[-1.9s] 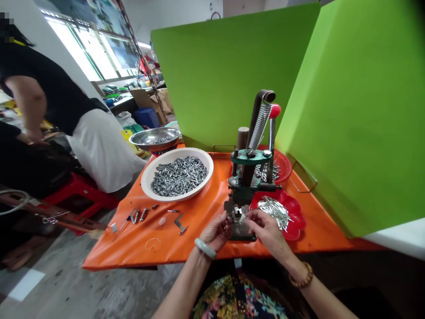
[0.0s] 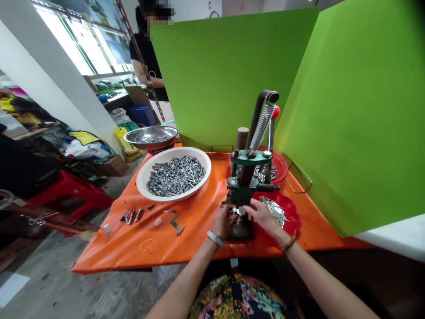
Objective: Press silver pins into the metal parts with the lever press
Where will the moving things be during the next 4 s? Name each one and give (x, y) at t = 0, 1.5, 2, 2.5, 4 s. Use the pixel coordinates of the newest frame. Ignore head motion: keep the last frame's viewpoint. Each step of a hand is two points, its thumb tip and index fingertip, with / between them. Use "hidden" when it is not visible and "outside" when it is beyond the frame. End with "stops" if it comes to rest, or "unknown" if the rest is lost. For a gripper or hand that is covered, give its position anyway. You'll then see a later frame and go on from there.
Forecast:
left hand: (234, 216)/(234, 208) (237, 211)/(236, 209) (237, 212)/(236, 210) (237, 212)/(235, 209) (244, 223)/(234, 221)
right hand: (245, 206)/(244, 207) (279, 94)/(267, 104) unknown

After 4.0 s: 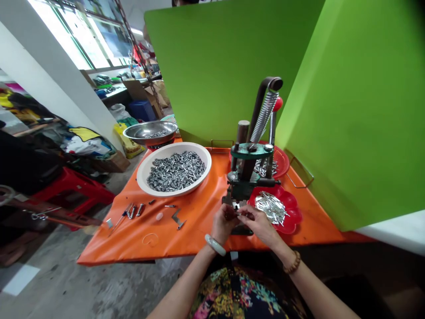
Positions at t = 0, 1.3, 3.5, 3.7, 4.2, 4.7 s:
press lever with red knob: (273, 136) (273, 136) (273, 136) (274, 135) (314, 226) (283, 227)
left hand: (244, 218)/(234, 215) (236, 210)/(236, 203) (238, 206)/(237, 207) (237, 206)/(237, 207) (237, 207)/(236, 205) (238, 211)/(235, 202)
right hand: (240, 216)/(238, 213) (267, 203)/(266, 204) unknown

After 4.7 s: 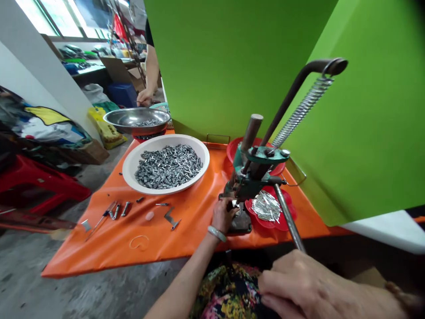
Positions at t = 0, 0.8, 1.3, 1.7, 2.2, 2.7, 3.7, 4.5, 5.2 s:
press lever with red knob: (292, 228) (271, 217) (309, 136) (281, 134) stops
small gray metal part: hidden hidden hidden hidden (199, 180) (227, 209) (234, 204) stops
thin silver pin: hidden hidden hidden hidden hidden (257, 196) (237, 205) hidden hidden
left hand: (237, 210)/(233, 201) (237, 211)/(233, 202) (199, 178)/(200, 176) (177, 177)/(176, 178) (201, 184)/(197, 184) (231, 212)/(227, 213) (236, 214)/(232, 202) (238, 209)/(235, 203) (236, 209)/(236, 202)
right hand: (271, 294)/(276, 304) (245, 265)/(248, 272) (372, 90)/(353, 76) (272, 172)/(271, 171) (234, 210)/(235, 211) (258, 193)/(257, 195) (242, 208)/(239, 209) (265, 200)/(265, 204) (242, 201)/(242, 200)

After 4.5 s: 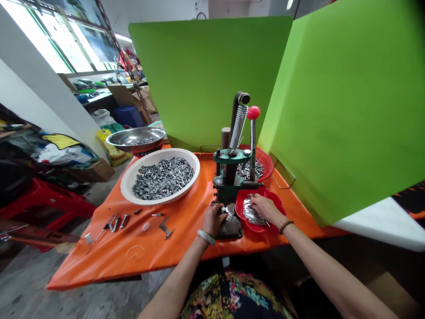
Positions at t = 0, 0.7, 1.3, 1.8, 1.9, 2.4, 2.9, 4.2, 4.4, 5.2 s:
press lever with red knob: (253, 144) (253, 144) (253, 144) (253, 144) (253, 143) (257, 193) (261, 223) hidden hidden (253, 143)
left hand: (227, 215)/(225, 208) (226, 215)/(226, 208) (224, 212)/(224, 206) (225, 211)/(225, 211) (225, 211)/(226, 211) (225, 211)/(225, 209) (227, 215)/(223, 206) (225, 218)/(224, 208) (218, 213)/(219, 206) (176, 184)/(177, 184)
right hand: (254, 205)/(254, 208) (228, 206)/(229, 205) (226, 207)/(224, 207) (258, 137)/(251, 141) (266, 103)/(254, 112) (277, 115)/(284, 205) (246, 308)/(254, 313) unknown

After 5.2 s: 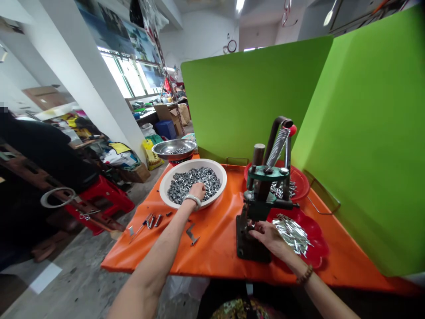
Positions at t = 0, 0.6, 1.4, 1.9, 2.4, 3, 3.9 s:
small gray metal part: hidden (230, 220) (242, 230) (248, 236) (249, 225) stops
thin silver pin: hidden hidden (264, 226) (251, 234) (253, 225) hidden hidden
left hand: (205, 192)/(206, 192) (229, 221)/(229, 224) (241, 231)/(242, 234) (251, 240)/(249, 239) (253, 235)/(250, 222) stops
right hand: (251, 230)/(252, 230) (248, 226)/(249, 225) (267, 222)/(267, 224) (253, 237)/(252, 236) (254, 227)/(252, 229) (269, 221)/(267, 221) (266, 222)/(263, 218)

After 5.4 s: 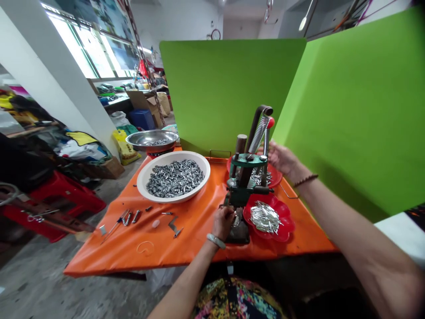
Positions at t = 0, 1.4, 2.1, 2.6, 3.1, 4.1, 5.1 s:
press lever with red knob: (266, 149) (283, 200) (274, 229) (260, 223) (282, 211) (263, 153) (263, 153)
left hand: (234, 214)/(233, 214) (231, 212)/(233, 216) (236, 218)/(232, 210) (236, 218)/(232, 211) (233, 217)/(233, 208) (193, 188)/(192, 189) (202, 179)/(198, 178)
right hand: (268, 143)/(263, 146) (284, 256)/(283, 256) (255, 285)/(258, 296) (238, 250)/(234, 246) (298, 265)/(278, 266) (232, 216)/(233, 217) (261, 213)/(258, 212)

